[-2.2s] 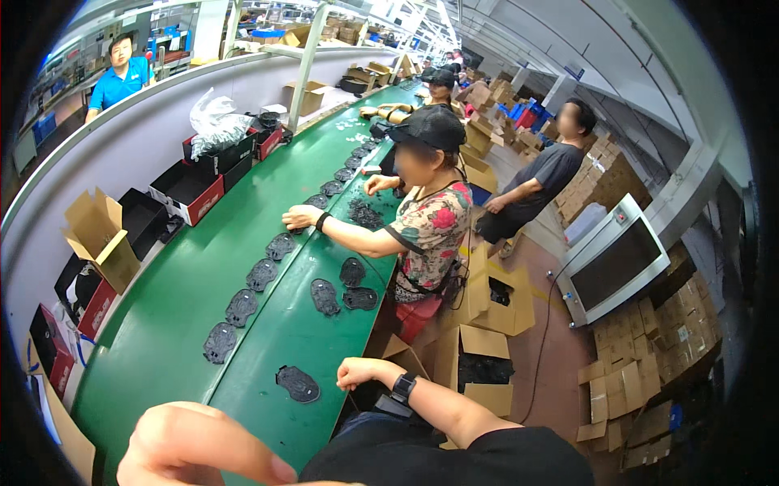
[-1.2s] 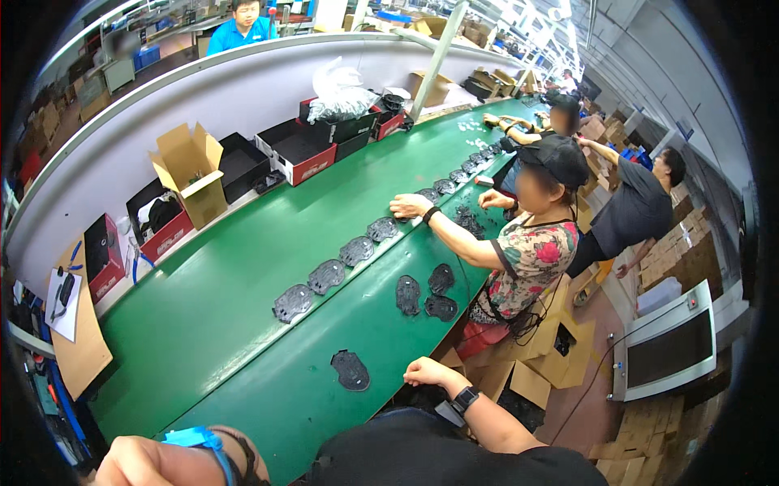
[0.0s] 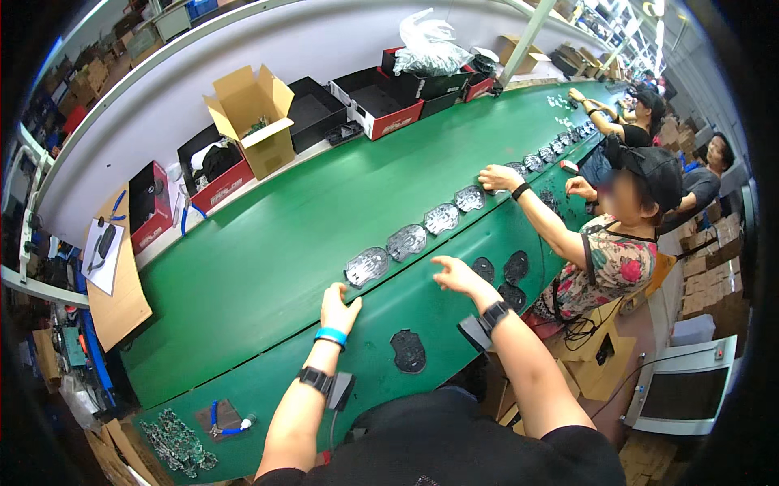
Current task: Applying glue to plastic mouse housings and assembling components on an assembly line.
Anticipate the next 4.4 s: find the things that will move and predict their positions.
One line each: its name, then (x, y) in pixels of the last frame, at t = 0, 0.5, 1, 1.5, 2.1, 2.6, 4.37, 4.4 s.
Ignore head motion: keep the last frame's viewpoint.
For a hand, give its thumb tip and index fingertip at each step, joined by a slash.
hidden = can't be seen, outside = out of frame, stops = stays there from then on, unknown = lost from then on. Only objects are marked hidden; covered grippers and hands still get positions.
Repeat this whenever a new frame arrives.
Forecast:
black plastic mouse housing: (366, 266) (378, 267) (372, 264) (353, 269) (377, 261) (399, 250) stops
black plastic mouse housing: (407, 242) (417, 242) (413, 238) (413, 238) (436, 231) stops
left hand: (360, 300)/(344, 287) (361, 289)/(338, 267) (358, 288)/(341, 270) (343, 292)/(324, 276) (378, 284)/(355, 265) (354, 320)/(347, 313) (381, 338)/(367, 337) (381, 338)/(366, 337)
right hand: (435, 280)/(431, 264) (396, 259)/(393, 250) (392, 262)/(389, 254) (390, 256)/(390, 255) (441, 317)/(438, 313) (466, 346)/(465, 344) (485, 330)/(484, 327) (484, 330)/(483, 328)

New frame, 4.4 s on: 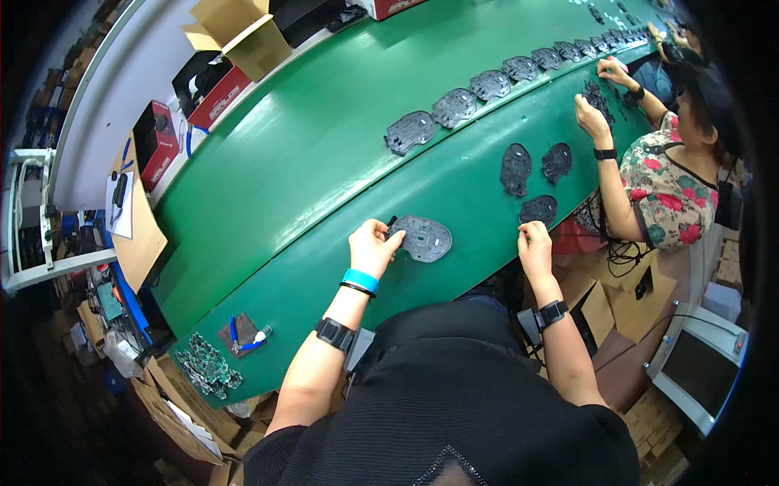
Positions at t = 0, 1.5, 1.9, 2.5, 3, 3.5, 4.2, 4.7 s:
black plastic mouse housing: (421, 238) (431, 222) (433, 220) (432, 221) (449, 222) (438, 230) (433, 225) (433, 225)
black plastic mouse housing: (516, 169) (516, 169) (516, 169) (516, 169) (516, 169) (516, 169) (511, 171) (486, 182)
black plastic mouse housing: (556, 162) (556, 162) (556, 162) (556, 162) (556, 162) (556, 162) (545, 165) (535, 165)
left hand: (402, 232)/(387, 231) (416, 220)/(397, 209) (417, 219)/(398, 212) (413, 220)/(396, 210) (429, 220)/(411, 215) (422, 229)/(404, 217) (501, 206)/(504, 184) (469, 200)/(470, 198)
right hand: (524, 231)/(523, 228) (538, 220)/(540, 219) (545, 209)/(546, 211) (551, 190)/(562, 171) (553, 179)/(557, 169) (533, 192)/(546, 179) (528, 195)/(540, 179) (527, 192)/(532, 180)

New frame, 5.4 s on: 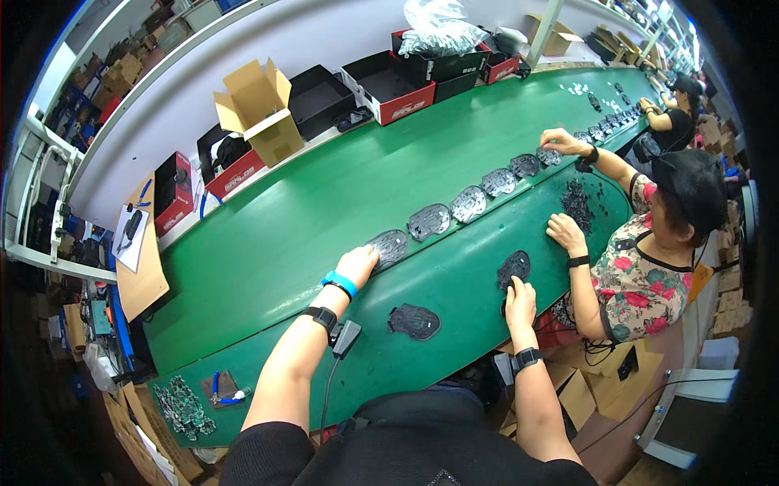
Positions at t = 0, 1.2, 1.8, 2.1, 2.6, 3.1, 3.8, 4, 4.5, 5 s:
black plastic mouse housing: (414, 322) (414, 322) (414, 322) (414, 322) (414, 322) (396, 326) (362, 320) (304, 313) (283, 301) (283, 301)
black plastic mouse housing: (387, 248) (408, 242) stops
black plastic mouse housing: (514, 270) (343, 271) (362, 262) stops
black plastic mouse housing: (506, 309) (514, 308) (355, 297) (302, 286) (318, 283) stops
left hand: (369, 260)/(373, 258) (327, 270)/(327, 265) (294, 301)/(293, 294) (262, 371)/(262, 365) (349, 340)/(347, 338) (376, 323)/(371, 312) (335, 319)/(334, 312) (280, 321)/(277, 316) (274, 319)/(267, 315) (325, 423)/(331, 422)
right hand: (511, 288)/(515, 277) (511, 308)/(517, 301) (347, 322)/(346, 317) (288, 304)/(287, 301) (390, 369)/(392, 368) (473, 341)/(474, 340) (480, 319)/(484, 320) (479, 316)/(484, 319) (484, 310)/(490, 314) (360, 391)/(360, 384)

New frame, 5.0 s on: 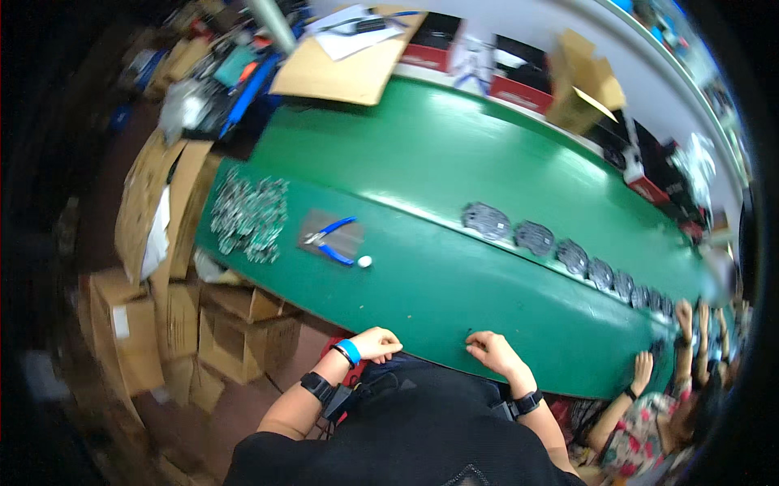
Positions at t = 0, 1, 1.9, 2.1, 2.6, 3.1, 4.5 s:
small white glue bottle: (365, 261) (375, 257) (710, 382) hidden hidden (613, 318) (581, 314)
left hand: (401, 346)/(398, 348) (298, 331)/(300, 326) (369, 285)/(374, 281) (390, 284)/(395, 279) (387, 286)/(389, 281) (370, 293)/(371, 288) (313, 289)/(314, 284)
right hand: (473, 346)/(473, 341) (382, 260)/(384, 250) (710, 362)/(710, 364) (722, 366)/(721, 367) unknown

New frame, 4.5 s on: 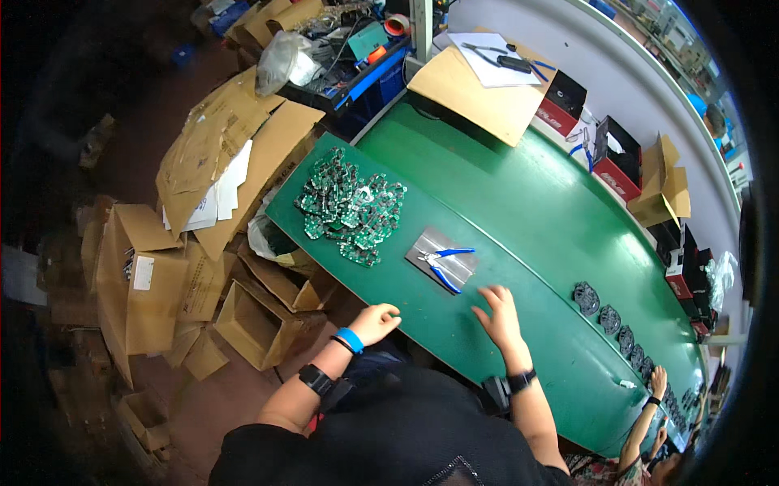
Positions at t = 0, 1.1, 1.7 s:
left hand: (398, 319)/(396, 313) (393, 301)/(395, 300) (423, 219)/(429, 224)
right hand: (476, 311)/(482, 291) (453, 291)/(468, 265) (444, 301)/(462, 262)

